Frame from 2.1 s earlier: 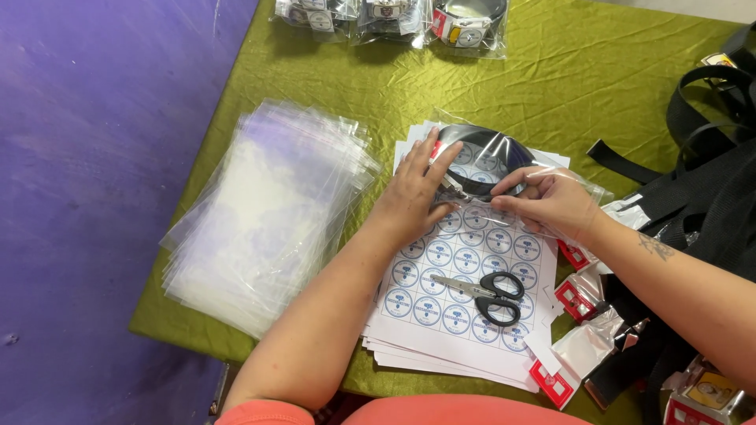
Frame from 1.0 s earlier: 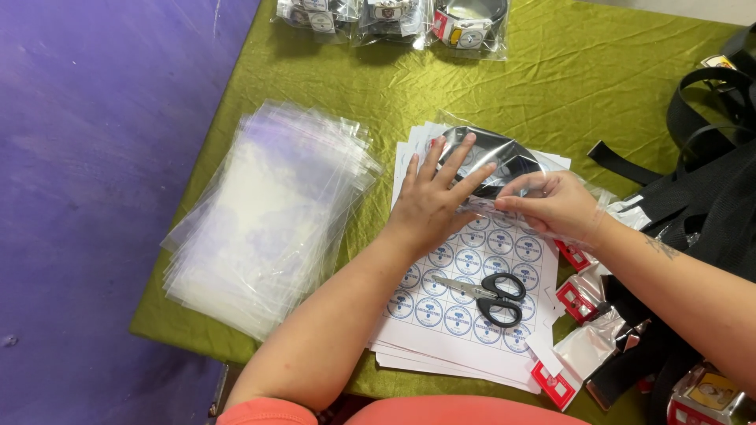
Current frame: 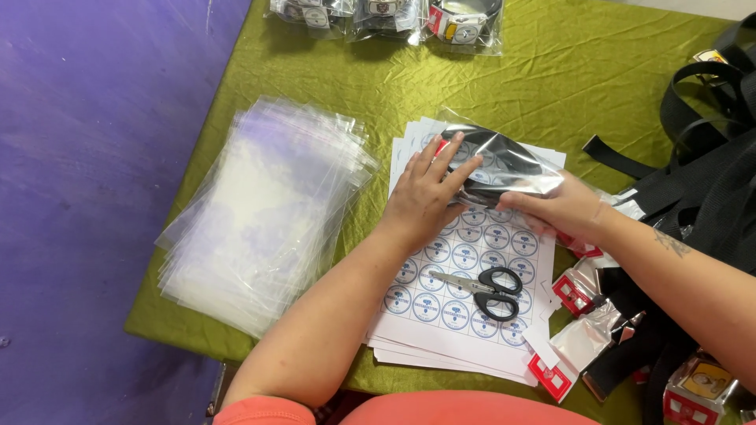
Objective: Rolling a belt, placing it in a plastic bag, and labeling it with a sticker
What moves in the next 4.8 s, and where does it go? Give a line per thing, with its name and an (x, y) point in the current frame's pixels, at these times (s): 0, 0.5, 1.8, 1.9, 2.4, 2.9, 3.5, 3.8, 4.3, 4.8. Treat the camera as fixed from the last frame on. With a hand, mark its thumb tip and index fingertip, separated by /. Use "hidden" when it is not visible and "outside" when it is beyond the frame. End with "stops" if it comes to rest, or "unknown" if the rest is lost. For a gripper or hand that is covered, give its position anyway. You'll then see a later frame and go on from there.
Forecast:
rolled black belt in clear plastic bag: (489, 165) (488, 164) (483, 157) (482, 151) (480, 153) (484, 148) (467, 147) (464, 148) (490, 135) (482, 145)
left hand: (462, 206)/(480, 157) (458, 206)/(480, 157) (469, 194)/(469, 150) (454, 191)/(465, 149) (439, 189)/(446, 138) (479, 218)/(458, 158) (456, 91)/(447, 112) (476, 106)/(462, 112) (443, 79)/(451, 87) (450, 108)/(445, 103)
right hand: (500, 198)/(505, 212) (505, 215)/(491, 213) (541, 194)/(507, 191) (559, 179)/(542, 190) (584, 187)/(564, 188) (636, 121)/(648, 109) (540, 149)/(530, 159) (530, 145)/(527, 152) (571, 115)/(572, 119) (562, 125)/(561, 120)

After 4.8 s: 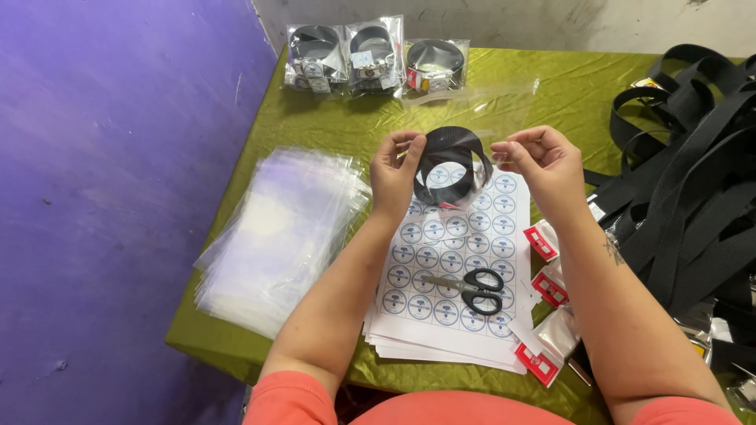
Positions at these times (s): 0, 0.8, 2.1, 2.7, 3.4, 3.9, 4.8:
rolled black belt in clear plastic bag: (451, 165) (449, 170) (449, 179) (446, 176) (472, 158) (453, 156) (458, 174)
left hand: (422, 140)/(419, 137) (410, 129)/(415, 135) (403, 142)/(392, 161) (404, 134)/(410, 136) (393, 133)/(433, 133) (412, 141)/(432, 135) (423, 147)/(443, 155)
right hand: (508, 144)/(509, 140) (507, 142)/(504, 146) (511, 148)/(510, 161) (476, 179)/(491, 155) (522, 137)/(516, 148) (497, 147)/(486, 167) (491, 155)/(481, 154)

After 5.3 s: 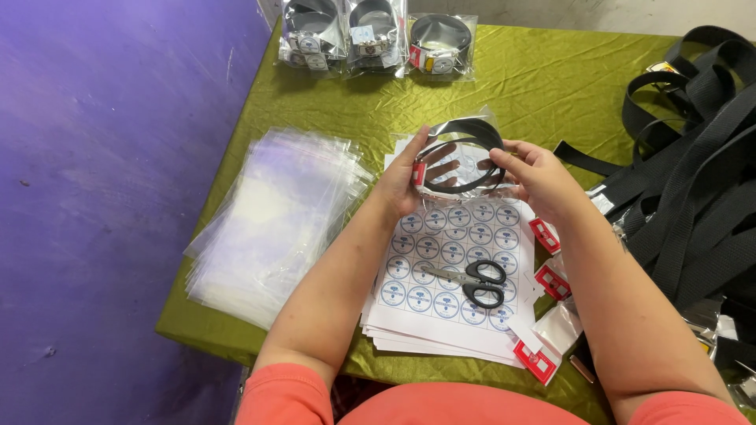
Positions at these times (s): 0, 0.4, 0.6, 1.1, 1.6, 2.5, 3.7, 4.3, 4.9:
rolled black belt in clear plastic bag: (459, 157) (457, 159) (460, 156) (501, 94) (527, 32) (522, 48) (517, 40) (517, 58) (517, 58)
left hand: (427, 128)/(441, 138) (423, 127)/(443, 138) (411, 117)/(436, 128) (400, 128)/(405, 131) (395, 130)/(399, 127) (401, 132)/(408, 127) (414, 135)/(417, 128) (465, 170)/(468, 153) (463, 173)/(469, 158)
right hand: (493, 151)/(491, 146) (490, 155)/(484, 155) (489, 157)/(486, 153) (538, 88)/(538, 98) (554, 29)/(556, 37) (541, 35)/(573, 17) (543, 55)/(561, 15) (685, 161)/(675, 134) (636, 245)/(627, 226)

